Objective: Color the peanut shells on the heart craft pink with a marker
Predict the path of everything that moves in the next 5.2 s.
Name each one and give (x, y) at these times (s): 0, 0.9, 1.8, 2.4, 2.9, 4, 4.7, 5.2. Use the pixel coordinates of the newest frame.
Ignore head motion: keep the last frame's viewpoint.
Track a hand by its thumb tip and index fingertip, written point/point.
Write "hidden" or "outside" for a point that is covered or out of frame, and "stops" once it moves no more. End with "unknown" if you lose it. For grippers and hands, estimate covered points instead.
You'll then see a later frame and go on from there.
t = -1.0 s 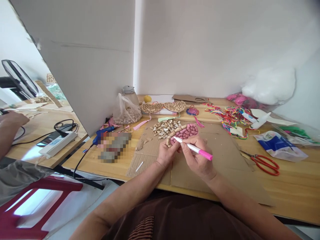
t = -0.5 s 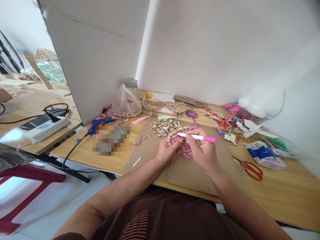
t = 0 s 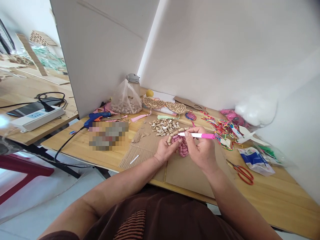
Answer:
white marker with pink cap: (197, 135) (191, 147) (189, 147) (195, 140) (194, 140) (199, 136) (198, 137) (196, 138)
right hand: (187, 132)/(187, 134) (181, 142)/(181, 143) (180, 143)/(179, 144) (186, 138)/(185, 138) (186, 136)/(185, 139) (189, 134)/(189, 136) stops

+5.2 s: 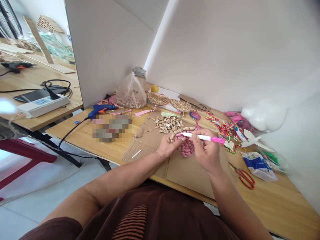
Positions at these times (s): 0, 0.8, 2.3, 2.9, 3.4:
white marker with pink cap: (202, 137) (203, 137) (199, 139) (204, 137) (229, 146)
right hand: (194, 134)/(194, 136) (193, 133)/(193, 135) (189, 136)/(189, 136) (194, 134)/(194, 136) (222, 138)/(218, 136)

